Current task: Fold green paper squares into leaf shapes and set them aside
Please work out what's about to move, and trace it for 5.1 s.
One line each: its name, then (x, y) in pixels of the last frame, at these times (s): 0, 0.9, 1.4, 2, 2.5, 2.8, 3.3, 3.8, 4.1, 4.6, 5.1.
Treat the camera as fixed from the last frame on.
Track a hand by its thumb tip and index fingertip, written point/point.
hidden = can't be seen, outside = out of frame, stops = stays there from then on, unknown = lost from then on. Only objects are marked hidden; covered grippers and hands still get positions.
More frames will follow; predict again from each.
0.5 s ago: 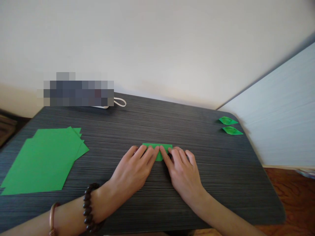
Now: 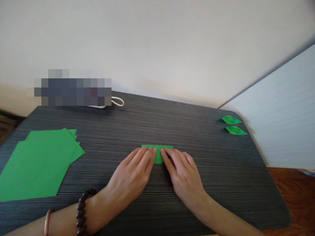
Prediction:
folded green paper: (158, 153) (158, 153) (158, 154) (156, 153) (156, 155) (159, 155) (157, 156) (158, 161) (158, 160) (156, 158) (159, 158)
left hand: (146, 165)/(156, 152) (145, 164)/(155, 152) (147, 158)/(156, 151) (149, 155)/(157, 149) (149, 151)/(155, 146) (150, 150)/(156, 140) (152, 151)/(153, 137) (155, 154)/(150, 147) (153, 150)/(152, 149) (155, 155)/(154, 142) (158, 156)/(159, 152)
right hand: (170, 163)/(162, 151) (167, 161)/(160, 150) (168, 159)/(159, 150) (165, 157)/(162, 146) (166, 155)/(162, 152) (171, 153)/(167, 150) (168, 156)/(166, 155) (165, 164)/(161, 162) (166, 163)/(162, 160) (164, 166)/(160, 158) (165, 161)/(165, 152)

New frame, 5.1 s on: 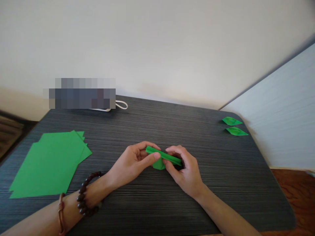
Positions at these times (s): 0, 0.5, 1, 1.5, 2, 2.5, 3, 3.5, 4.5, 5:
folded green paper: (161, 158) (161, 158) (161, 158) (161, 158) (162, 156) (161, 153) (162, 148) (170, 147) (161, 154) (165, 148)
left hand: (161, 156)/(161, 152) (159, 152)/(158, 148) (159, 155)/(160, 152) (158, 152)/(159, 153) (157, 151)/(158, 138) (154, 145)/(161, 145) (159, 150)/(166, 143) (159, 154)/(165, 144) (157, 152)/(157, 146) (154, 148)/(154, 138)
right hand: (167, 161)/(167, 152) (165, 164)/(166, 153) (168, 160)/(167, 150) (169, 160)/(164, 159) (172, 157)/(172, 142) (173, 153)/(174, 149) (170, 156)/(166, 141) (172, 152)/(167, 148) (170, 152)/(168, 152) (173, 152)/(174, 151)

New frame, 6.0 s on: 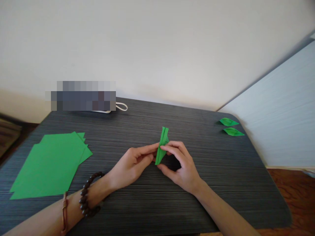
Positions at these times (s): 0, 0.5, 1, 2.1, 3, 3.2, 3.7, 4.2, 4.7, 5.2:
folded green paper: (162, 146) (162, 148) (164, 147) (163, 148) (164, 157) (163, 157) (163, 156) (159, 158) (157, 161) (158, 161)
left hand: (156, 156)/(166, 144) (159, 157)/(153, 134) (163, 166)/(162, 140) (159, 159)/(162, 141) (154, 151)/(158, 147) (156, 153)/(158, 150) (156, 152)/(158, 152) (151, 154)/(153, 152) (149, 156)/(150, 154) (143, 162)/(152, 157)
right hand: (161, 165)/(160, 148) (167, 159)/(162, 151) (165, 160)/(162, 153) (165, 160)/(162, 153) (172, 163)/(167, 159) (172, 163)/(167, 159) (173, 154)/(173, 149) (167, 155)/(166, 153) (166, 157)/(166, 156) (170, 160)/(164, 157)

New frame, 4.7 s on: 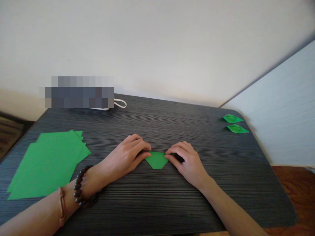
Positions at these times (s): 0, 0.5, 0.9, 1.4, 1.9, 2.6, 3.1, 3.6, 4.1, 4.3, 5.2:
folded green paper: (157, 159) (158, 160) (157, 160) (157, 160) (158, 160) (157, 160) (158, 161) (157, 160) (157, 157) (159, 156) (160, 138)
left hand: (149, 154)/(150, 152) (143, 161)/(152, 156) (142, 164)/(151, 159) (143, 167)/(156, 155) (140, 167)/(150, 155) (141, 168)/(156, 156) (140, 168)/(149, 155) (142, 169)/(153, 155) (149, 160)/(152, 152) (151, 158)/(153, 151) (151, 135)/(152, 130)
right hand: (167, 155)/(167, 155) (171, 159)/(164, 156) (174, 164)/(164, 157) (171, 165)/(160, 154) (176, 167)/(167, 156) (172, 165)/(161, 154) (176, 167)/(168, 157) (173, 166)/(165, 155) (166, 159)/(164, 153) (166, 154)/(168, 152) (169, 137)/(168, 132)

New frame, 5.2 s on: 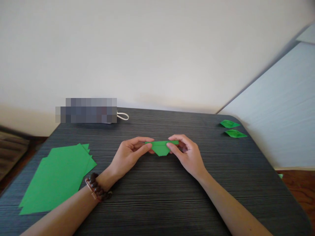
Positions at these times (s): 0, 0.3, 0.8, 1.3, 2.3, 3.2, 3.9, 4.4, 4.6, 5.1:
folded green paper: (161, 147) (159, 143) (160, 142) (156, 148) (161, 146) (158, 146) (163, 146) (161, 143) (160, 140) (158, 144)
left hand: (152, 145)/(154, 139) (149, 143)/(150, 137) (153, 150)/(154, 138) (152, 148)/(157, 143) (154, 148)/(154, 143) (150, 142)/(149, 140) (153, 147)/(152, 140) (151, 146)/(151, 142) (151, 144)/(150, 144) (155, 152)/(154, 134)
right hand: (169, 146)/(169, 141) (168, 149)/(165, 140) (171, 147)/(164, 142) (169, 150)/(161, 146) (169, 147)/(170, 141) (167, 151)/(167, 150) (171, 145)/(172, 140) (174, 142)/(169, 142) (171, 144)/(169, 145) (169, 147)/(168, 143)

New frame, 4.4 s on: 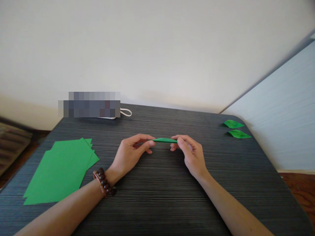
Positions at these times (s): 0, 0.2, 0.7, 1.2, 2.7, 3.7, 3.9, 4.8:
folded green paper: (164, 140) (163, 138) (161, 142) (160, 144) (161, 149) (158, 146) (159, 146) (152, 162)
left hand: (154, 142)/(154, 139) (154, 141)/(153, 141) (158, 149)/(157, 131) (159, 149)/(155, 145) (158, 153)/(161, 152) (155, 150)/(159, 143) (154, 150)/(158, 144) (158, 155)/(160, 153)
right hand: (178, 139)/(172, 140) (175, 142)/(172, 142) (172, 145)/(171, 140) (171, 147)/(171, 143) (169, 152)/(166, 150) (171, 148)/(170, 148) (172, 148)/(170, 147) (163, 154)/(163, 154)

